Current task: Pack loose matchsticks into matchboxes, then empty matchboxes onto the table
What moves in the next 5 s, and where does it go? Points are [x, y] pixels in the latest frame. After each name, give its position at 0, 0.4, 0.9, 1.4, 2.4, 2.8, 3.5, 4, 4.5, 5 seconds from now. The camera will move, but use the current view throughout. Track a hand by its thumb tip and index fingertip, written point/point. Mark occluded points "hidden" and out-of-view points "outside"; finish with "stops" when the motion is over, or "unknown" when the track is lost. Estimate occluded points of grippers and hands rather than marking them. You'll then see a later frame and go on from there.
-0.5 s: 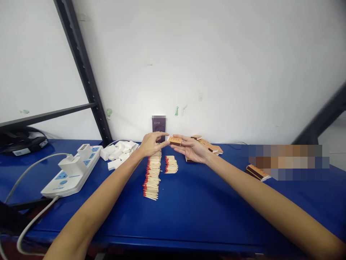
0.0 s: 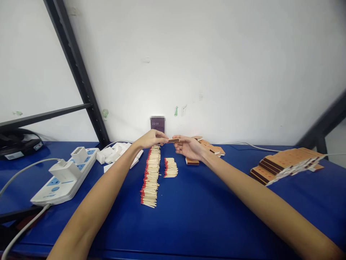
orange-brown matchbox sleeve: [174, 140] [174, 140] [172, 146] [172, 146] [177, 155] [181, 147] [230, 150] [229, 158] stops
white matchbox inner tray: [167, 143] [167, 144] [166, 146] [165, 145] [169, 156] [169, 156] [171, 149] [134, 140] [125, 147] [116, 156]
orange-brown matchbox: [276, 162] [276, 162] [276, 162] [276, 162] [276, 162] [276, 162] [276, 162] [280, 160] [283, 158] [254, 151]
left hand: [168, 140]/[169, 142] [170, 138]/[169, 140] [168, 150]/[172, 139] [163, 149]/[167, 144] [165, 159]/[168, 156] [164, 159]/[167, 154] [167, 152]/[169, 148] [131, 140]/[135, 141] [127, 150]/[126, 142] [119, 159]/[119, 153]
right hand: [178, 140]/[174, 138] [176, 136]/[173, 140] [176, 150]/[172, 144] [176, 149]/[173, 145] [182, 157]/[180, 154] [187, 150]/[184, 146] [228, 154]/[231, 152] [241, 162]/[239, 155] [291, 174]/[262, 155] [253, 162]/[244, 145]

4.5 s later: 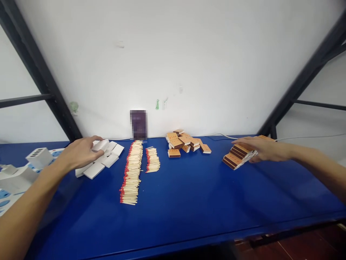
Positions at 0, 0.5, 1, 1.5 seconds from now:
white matchbox inner tray: [101, 146] [89, 157] hidden hidden
orange-brown matchbox: [247, 145] [225, 140] [163, 141] [155, 136]
left hand: [102, 149]/[102, 140] [92, 159]/[93, 152] [146, 146]/[151, 135] [155, 137]/[153, 140]
right hand: [252, 158]/[232, 144] [224, 150]/[217, 136] [172, 145]/[165, 137] [161, 137]/[155, 136]

